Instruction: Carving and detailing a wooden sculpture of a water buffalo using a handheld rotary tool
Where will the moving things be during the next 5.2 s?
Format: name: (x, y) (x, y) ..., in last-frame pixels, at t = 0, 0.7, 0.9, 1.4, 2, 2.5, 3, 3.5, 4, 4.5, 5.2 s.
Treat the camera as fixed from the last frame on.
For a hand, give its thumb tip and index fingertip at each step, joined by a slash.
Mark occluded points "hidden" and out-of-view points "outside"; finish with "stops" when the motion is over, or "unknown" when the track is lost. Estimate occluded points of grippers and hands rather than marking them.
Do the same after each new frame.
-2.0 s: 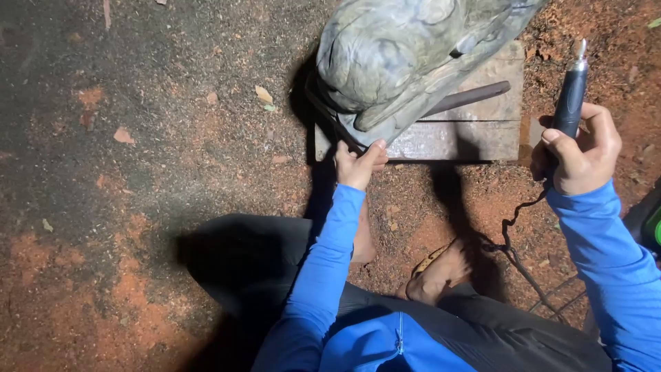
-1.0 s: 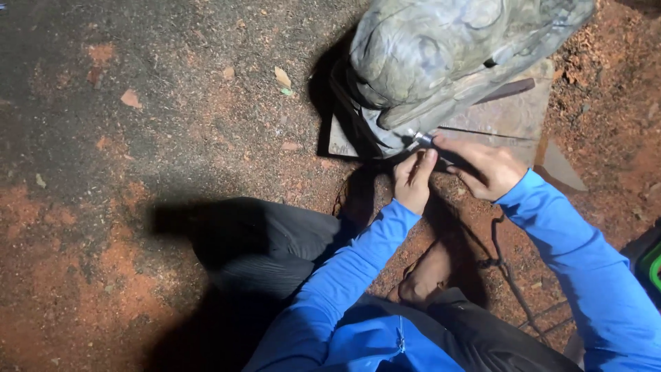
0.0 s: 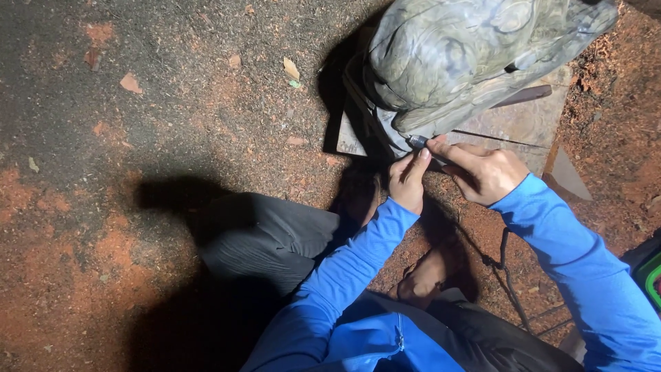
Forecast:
black handheld rotary tool: (446, 156) (444, 159) (447, 160) (444, 159) (438, 163) (448, 161) (465, 152) (462, 149) (467, 146) (470, 144) (456, 152)
left hand: (434, 145)/(440, 140) (435, 144)/(443, 147) (438, 145)/(445, 148) (434, 143)/(442, 144) (428, 146)/(435, 150) (441, 147)/(449, 154) (446, 141)/(451, 131) (446, 135)/(449, 128) (440, 143)/(447, 132) (446, 136)/(452, 124) (444, 137)/(446, 131)
right hand: (446, 168)/(433, 154) (441, 172)/(430, 155) (447, 173)/(434, 153) (439, 171)/(430, 154) (434, 174)/(426, 156) (445, 171)/(435, 149) (464, 166)/(446, 146) (459, 163)/(441, 142) (476, 164)/(451, 131) (478, 160)/(457, 130) (457, 164)/(444, 139)

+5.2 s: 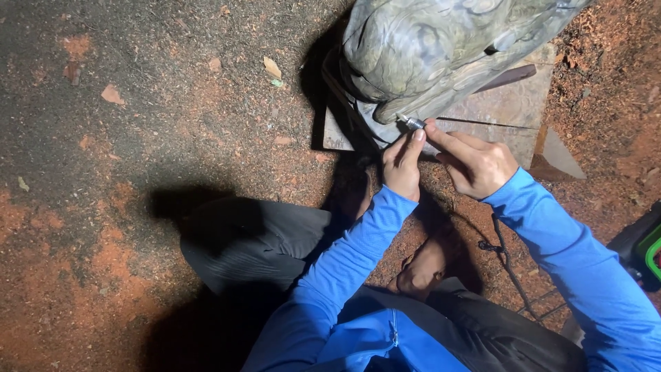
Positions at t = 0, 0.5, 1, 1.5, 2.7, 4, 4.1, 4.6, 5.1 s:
black handheld rotary tool: (440, 143) (432, 149) (518, 123) (481, 145) (421, 157) (427, 148) (427, 149) (429, 143) (426, 158)
left hand: (427, 128)/(429, 122) (416, 123)/(421, 118) (468, 257)/(468, 257) (419, 367)/(434, 371) (403, 133)/(407, 129) (411, 144)/(415, 149) (411, 143)/(416, 148) (418, 139)/(425, 140) (411, 141)/(416, 141)
right hand: (441, 155)/(427, 131) (429, 164)/(420, 132) (508, 144)/(534, 101) (476, 171)/(488, 125) (418, 173)/(403, 141) (432, 164)/(419, 138) (432, 164)/(419, 138) (431, 160)/(424, 129) (427, 175)/(413, 146)

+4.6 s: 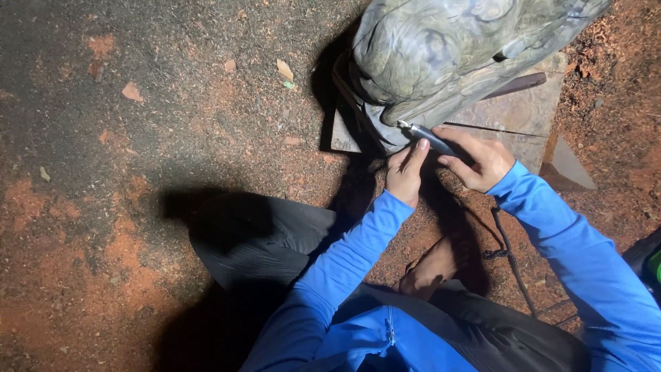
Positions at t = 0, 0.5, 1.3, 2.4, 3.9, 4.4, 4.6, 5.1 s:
black handheld rotary tool: (439, 144) (435, 158) (445, 151) (435, 150) (448, 138) (449, 138) (445, 139) (456, 136)
left hand: (428, 140)/(435, 141) (419, 140)/(425, 141) (424, 140)/(425, 138) (412, 137)/(418, 130) (422, 135)/(421, 130) (426, 132)/(425, 129) (420, 134)/(420, 130) (432, 131)/(430, 129)
right hand: (441, 161)/(434, 130) (436, 175)/(422, 146) (449, 160)/(435, 140) (437, 158)/(418, 140) (455, 151)/(433, 131) (456, 151)/(434, 129) (450, 150)/(429, 131) (462, 148)/(444, 124)

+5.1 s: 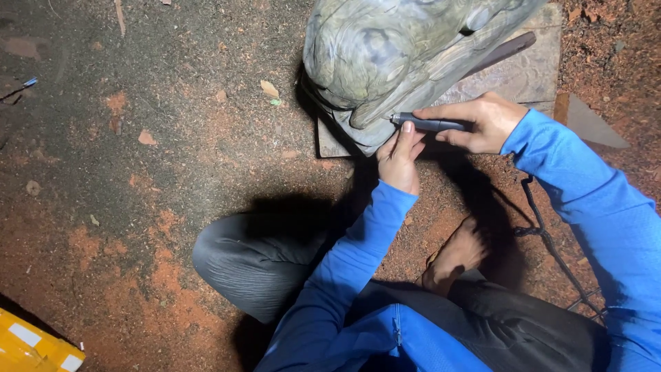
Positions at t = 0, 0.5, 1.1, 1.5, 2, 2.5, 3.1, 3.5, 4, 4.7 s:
black handheld rotary tool: (433, 124) (421, 137) (422, 128) (437, 121) (447, 116) (443, 150) (425, 151) (427, 129) (422, 122) (437, 111)
left hand: (410, 122)/(413, 119) (401, 134)/(403, 129) (401, 126)/(405, 123) (415, 118)/(419, 115) (424, 111)/(426, 110) (436, 128)/(433, 123) (410, 133)/(416, 123) (410, 123)/(415, 112) (405, 114)/(408, 104) (412, 115)/(423, 106)
right hand: (442, 136)/(418, 114) (430, 150)/(404, 130) (431, 143)/(407, 121) (446, 133)/(424, 111) (456, 128)/(434, 104) (440, 170)/(430, 132) (421, 165)/(412, 141) (433, 144)/(407, 122) (433, 133)/(405, 118) (457, 126)/(423, 103)

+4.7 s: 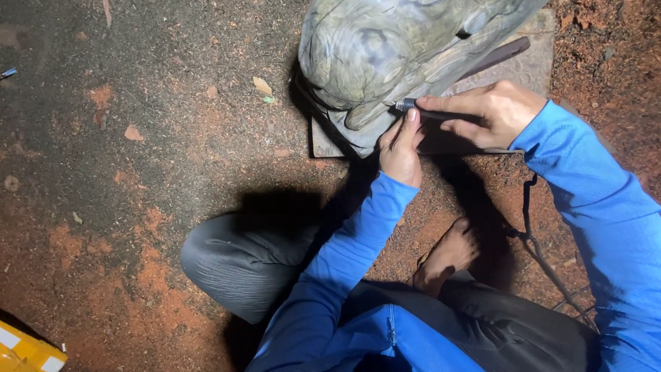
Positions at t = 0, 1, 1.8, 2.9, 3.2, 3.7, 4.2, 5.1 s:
black handheld rotary tool: (438, 112) (433, 118) (450, 106) (415, 128) (509, 76) (544, 85) (628, 12) outside
wooden water buffalo sculpture: (407, 48) (407, 48) (407, 48) (407, 48) (407, 48) (407, 48) (407, 48) outside
left hand: (412, 115)/(423, 106) (406, 122)/(419, 113) (425, 107)/(434, 103) (400, 122)/(414, 125) (439, 164)/(452, 155) (386, 168)/(379, 163) (270, 117)/(244, 83) (327, 71)/(270, 4)
right hand: (458, 127)/(423, 103) (450, 132)/(420, 111) (466, 122)/(438, 96) (422, 144)/(417, 118) (494, 98)/(512, 75) (516, 109)/(525, 108) (590, 6)/(582, 23) outside

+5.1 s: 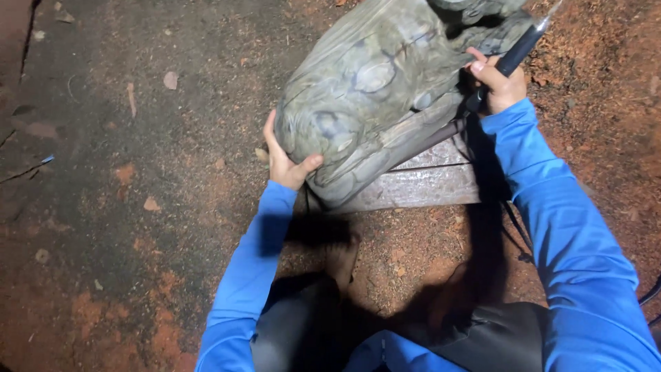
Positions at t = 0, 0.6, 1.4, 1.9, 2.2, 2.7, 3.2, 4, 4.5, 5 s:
black handheld rotary tool: (513, 57) (541, 82) (475, 156) (394, 206) (374, 202) (386, 190) (400, 185) (410, 181) (421, 187) (410, 190)
wooden water buffalo sculpture: (393, 83) (395, 108) (376, 141) stops
left hand: (322, 158)/(275, 111) (322, 165)/(274, 119) (441, 205)/(442, 183) (380, 187)/(371, 183) (354, 195)/(364, 184) (374, 182)/(380, 176) (386, 177)/(390, 171) (397, 171)/(401, 166) (401, 185)/(407, 172) (396, 180)/(397, 172)
right hand: (476, 65)/(486, 77) (502, 91)/(512, 101) (471, 176)/(473, 141) (399, 215)/(379, 200) (377, 214)/(361, 200) (392, 200)/(374, 188) (406, 195)/(389, 184) (417, 191)/(398, 180) (436, 198)/(416, 181) (417, 199)/(401, 186)

